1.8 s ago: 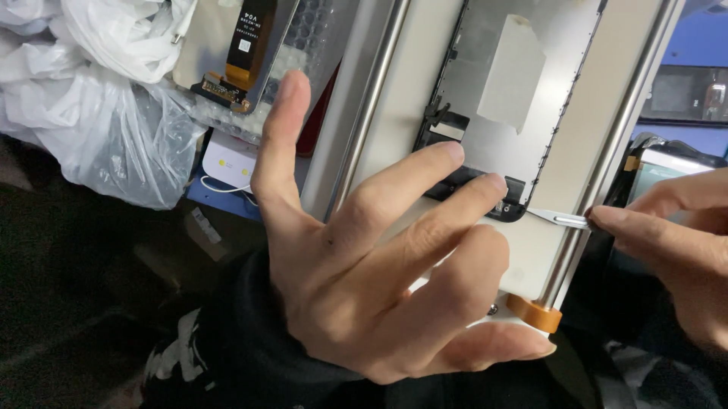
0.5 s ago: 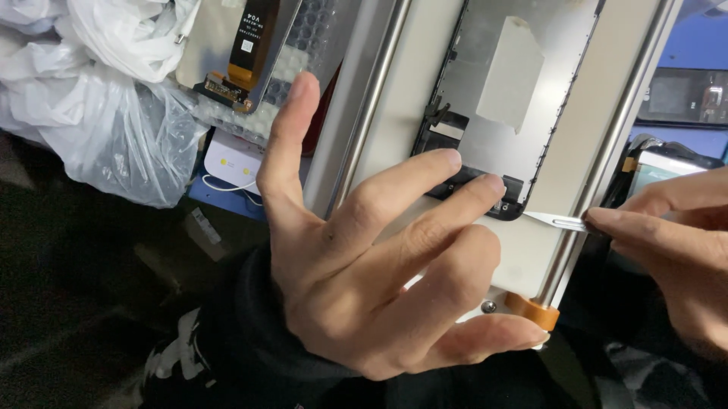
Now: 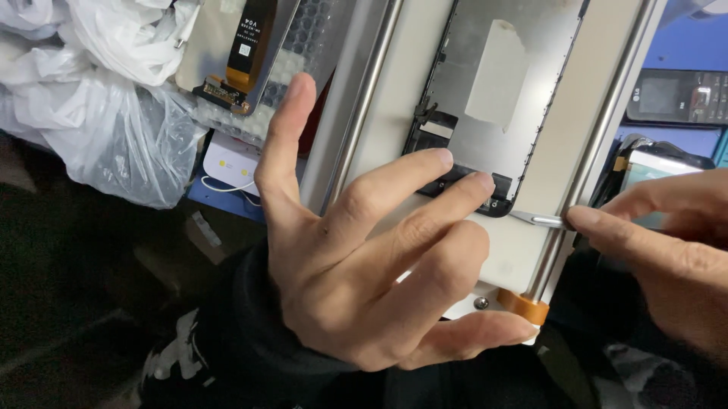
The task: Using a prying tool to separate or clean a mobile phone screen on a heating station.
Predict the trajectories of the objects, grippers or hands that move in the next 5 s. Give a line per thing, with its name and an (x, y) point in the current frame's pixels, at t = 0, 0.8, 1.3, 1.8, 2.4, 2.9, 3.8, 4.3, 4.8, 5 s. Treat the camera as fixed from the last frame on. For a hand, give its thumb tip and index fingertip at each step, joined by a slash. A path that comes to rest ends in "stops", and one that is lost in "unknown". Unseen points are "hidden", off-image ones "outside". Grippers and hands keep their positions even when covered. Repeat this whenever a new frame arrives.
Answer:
metal scalpel: (563, 224) (607, 213) (565, 213) (558, 231) (614, 212) (596, 223) (585, 271) (562, 206) stops
left hand: (560, 342)/(447, 238) (558, 323)/(467, 225) (571, 322)/(491, 231) (583, 332)/(488, 238) (575, 326)/(485, 229) (573, 328)/(483, 234) (485, 310)/(495, 216) (554, 311)/(490, 215) (569, 332)/(483, 223) (572, 339)/(482, 223)
right hand: (602, 235)/(600, 237) (645, 216)/(650, 228) (598, 232)/(603, 227) (568, 287)/(571, 255) (644, 226)/(656, 254) (629, 220)/(644, 238) (612, 270)/(621, 271) (602, 222)/(609, 233) (592, 236)/(561, 220) (595, 234)/(561, 216)

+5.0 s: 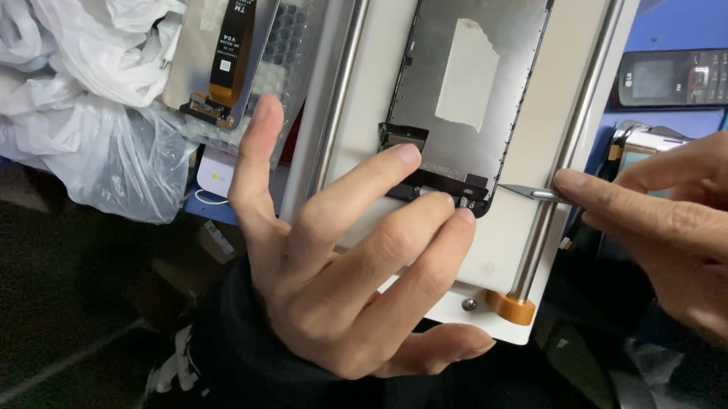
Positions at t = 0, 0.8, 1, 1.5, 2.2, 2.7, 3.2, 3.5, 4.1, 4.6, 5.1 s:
metal scalpel: (552, 195) (545, 201) (544, 204) (535, 213) (537, 216) (535, 216) (526, 216) (550, 216) stops
left hand: (522, 337)/(450, 223) (516, 335)/(446, 227) (518, 338)/(447, 228) (519, 341)/(443, 230) (524, 354)/(441, 227) (517, 354)/(439, 225) (512, 358)/(436, 228) (513, 358)/(439, 223) (511, 362)/(437, 224) stops
right hand: (587, 224)/(549, 209) (582, 226)/(551, 194) (578, 230)/(548, 198) (570, 241)/(541, 208) (572, 249)/(541, 213) (570, 253)/(540, 215) (562, 249)/(533, 212) (572, 254)/(556, 233) (580, 244)/(554, 222) (574, 246)/(544, 212) (578, 232)/(572, 224)

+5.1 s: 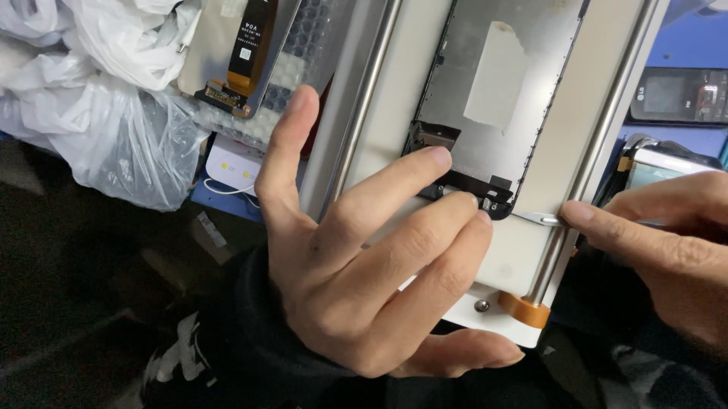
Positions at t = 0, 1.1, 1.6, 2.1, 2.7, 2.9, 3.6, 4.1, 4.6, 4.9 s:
metal scalpel: (557, 222) (544, 235) (563, 218) (565, 219) (565, 219) (563, 218) (558, 224) (551, 225) (558, 231) (598, 225)
left hand: (549, 374)/(461, 230) (549, 370)/(455, 230) (550, 375)/(456, 230) (547, 376)/(453, 232) (550, 381)/(453, 234) (549, 384)/(455, 232) (547, 388)/(454, 234) (547, 388)/(454, 235) (554, 396)/(456, 236) (550, 398)/(461, 238)
right hand: (590, 243)/(583, 235) (577, 276)/(544, 228) (592, 236)/(592, 236) (591, 260)/(570, 229) (598, 248)/(573, 212) (591, 246)/(566, 218) (586, 264)/(566, 230) (587, 254)/(559, 223) (583, 268)/(566, 229) (606, 255)/(591, 227)

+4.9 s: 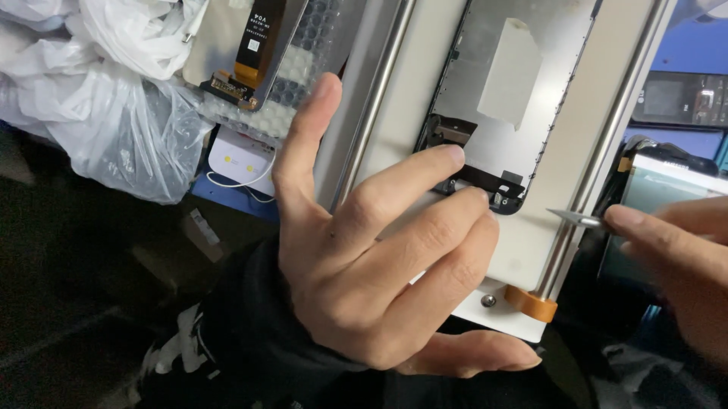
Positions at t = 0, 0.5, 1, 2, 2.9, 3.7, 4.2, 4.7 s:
metal scalpel: (598, 224) (556, 213) (562, 203) (629, 226) hidden (581, 183) (584, 187) (593, 182)
left hand: (558, 382)/(468, 231) (571, 357)/(476, 223) (567, 347)/(484, 229) (559, 357)/(498, 219) (536, 313)/(579, 178) (623, 332)/(603, 162) (638, 356)/(591, 179) (647, 351)/(612, 166)
right hand: (606, 254)/(591, 226) (589, 251)/(558, 221) (596, 225)/(595, 234) (650, 237)/(646, 262) unknown

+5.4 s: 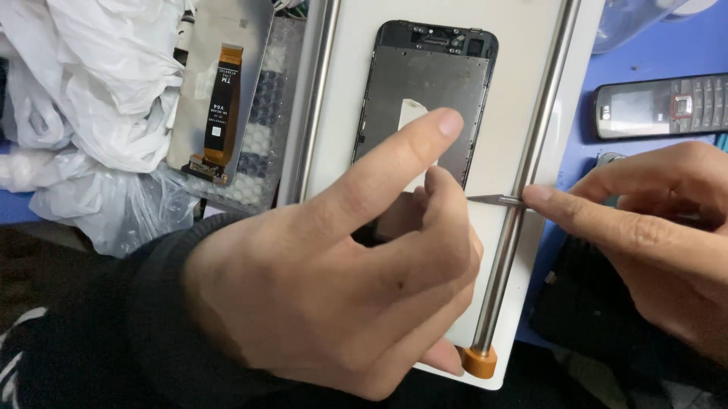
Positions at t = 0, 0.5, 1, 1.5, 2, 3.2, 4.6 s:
metal scalpel: (518, 201) (516, 219) (514, 211) (514, 206) (508, 203) (516, 203) (505, 188)
left hand: (425, 290)/(404, 205) (377, 280)/(359, 249) (375, 249)/(357, 242) (418, 287)/(390, 223) (432, 338)/(400, 230) (408, 313)/(399, 226) (420, 345)/(394, 223)
right hand: (575, 235)/(535, 206) (568, 253)/(524, 236) (571, 240)/(522, 217) (571, 227)/(527, 211) (568, 225)/(522, 202) (574, 224)/(530, 210) (576, 209)/(518, 188)

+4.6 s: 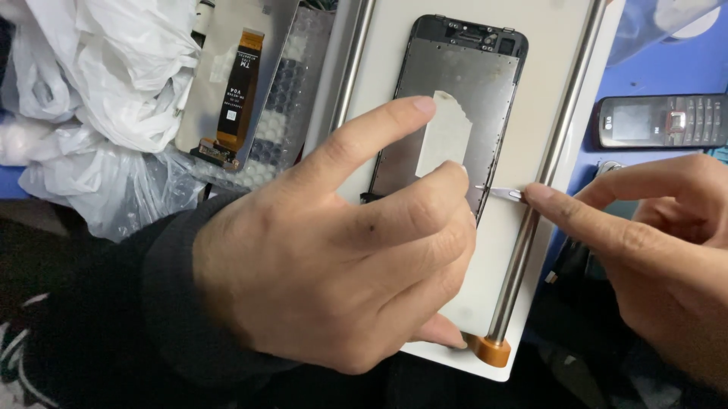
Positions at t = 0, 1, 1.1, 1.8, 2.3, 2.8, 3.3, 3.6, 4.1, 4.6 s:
metal scalpel: (520, 197) (545, 87) (545, 88) (560, 75) (568, 77) (571, 71) (585, 60) stops
left hand: (448, 346)/(427, 223) (494, 354)/(446, 215) (493, 348)/(449, 212) (457, 215)/(482, 12) (459, 190)/(445, 55) (463, 211)/(444, 44) (434, 109)/outside (462, 122)/outside (461, 119)/outside (458, 97)/outside
right hand: (587, 220)/(534, 196) (627, 116)/(562, 94) (624, 107)/(565, 88) (597, 103)/(583, 66) (591, 103)/(580, 53) (598, 86)/(607, 36) (611, 72)/(623, 42) (619, 70)/(628, 41) (621, 66)/(625, 44) (615, 65)/(622, 43)

